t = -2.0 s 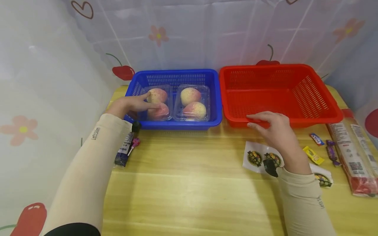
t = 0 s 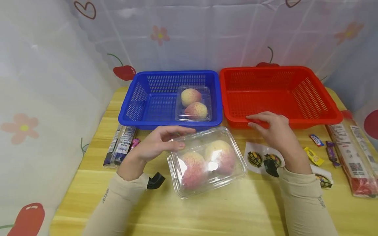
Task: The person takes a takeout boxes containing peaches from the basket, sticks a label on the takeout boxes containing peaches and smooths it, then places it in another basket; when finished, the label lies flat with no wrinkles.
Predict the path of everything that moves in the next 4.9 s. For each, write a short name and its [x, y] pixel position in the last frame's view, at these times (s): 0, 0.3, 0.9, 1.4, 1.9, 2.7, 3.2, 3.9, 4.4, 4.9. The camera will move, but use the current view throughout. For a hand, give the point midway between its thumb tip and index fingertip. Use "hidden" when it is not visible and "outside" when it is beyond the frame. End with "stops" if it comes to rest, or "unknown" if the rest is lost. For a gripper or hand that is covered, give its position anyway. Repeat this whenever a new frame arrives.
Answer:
clear plastic box of peaches: [206, 161] [206, 169] [205, 165] [203, 163] [203, 163] [207, 161] stops
black and gold label sticker: [255, 159] [255, 159] [255, 159] [255, 159] [255, 159] [253, 160] [246, 152] [211, 156] stops
left hand: [190, 138] [191, 145] [190, 140] [171, 142] [190, 160] [193, 160] stops
right hand: [249, 123] [250, 123] [250, 123] [253, 128] [249, 152] [255, 154] [244, 148] [212, 151] [210, 154] [209, 159]

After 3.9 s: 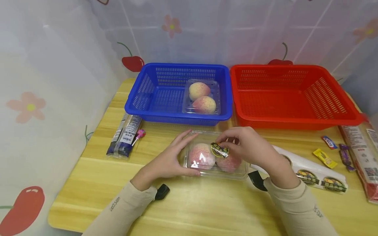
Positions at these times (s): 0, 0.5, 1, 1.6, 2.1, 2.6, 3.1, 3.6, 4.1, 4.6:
right hand: [221, 146] [218, 149] [217, 154] [218, 155] [221, 158] [223, 155] [236, 144] [236, 144] [234, 147] [237, 148]

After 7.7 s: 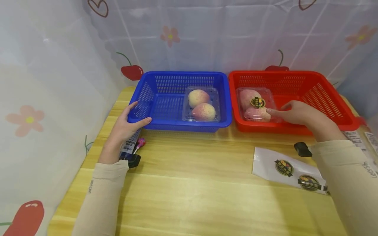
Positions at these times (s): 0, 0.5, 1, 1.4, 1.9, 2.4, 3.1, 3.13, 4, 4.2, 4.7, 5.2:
clear plastic box of peaches: [201, 105] [201, 105] [201, 105] [202, 105] [203, 105] [200, 101] [201, 101] [201, 105] [216, 172] [215, 168] [215, 166] [218, 163]
left hand: [144, 109] [148, 104] [192, 101] [201, 104] [200, 104] [197, 96] [177, 100] [177, 104] [197, 150] [194, 144] [197, 158] [199, 155]
right hand: [277, 113] [271, 123] [265, 127] [263, 127] [263, 127] [264, 127] [266, 127] [266, 128] [266, 127] [266, 128] [270, 132] [281, 165]

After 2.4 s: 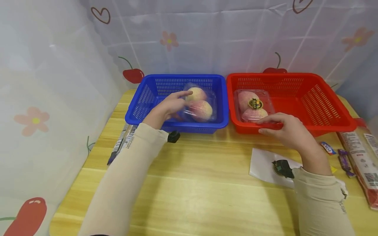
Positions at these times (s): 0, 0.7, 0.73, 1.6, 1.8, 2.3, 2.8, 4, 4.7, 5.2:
clear plastic box of peaches: [198, 103] [195, 102] [195, 106] [212, 172] [211, 168] [212, 165] [215, 163] stops
black and gold label sticker: [279, 167] [279, 167] [279, 167] [279, 167] [279, 167] [279, 167] [279, 167] [282, 163] [254, 151] [220, 159]
left hand: [195, 98] [173, 101] [172, 105] [194, 150] [192, 145] [194, 158] [196, 155] stops
right hand: [260, 128] [263, 128] [262, 128] [262, 128] [262, 128] [265, 132] [277, 166] [279, 166] [253, 153] [218, 159]

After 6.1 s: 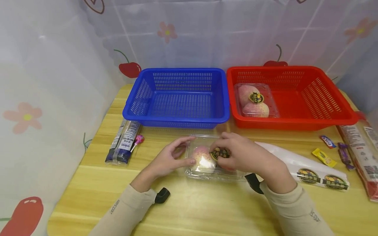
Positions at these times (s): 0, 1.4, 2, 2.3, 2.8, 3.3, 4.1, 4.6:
clear plastic box of peaches: [216, 158] [217, 157] [217, 157] [217, 158] [216, 159] [220, 159] [293, 92] hidden
black and gold label sticker: [220, 154] [220, 154] [220, 154] [220, 154] [219, 154] [222, 153] [300, 80] hidden
left hand: [196, 149] [158, 130] [128, 106] [133, 106] stops
right hand: [217, 156] [238, 145] [237, 149] [234, 150] [234, 150] [240, 150] [324, 85] unknown

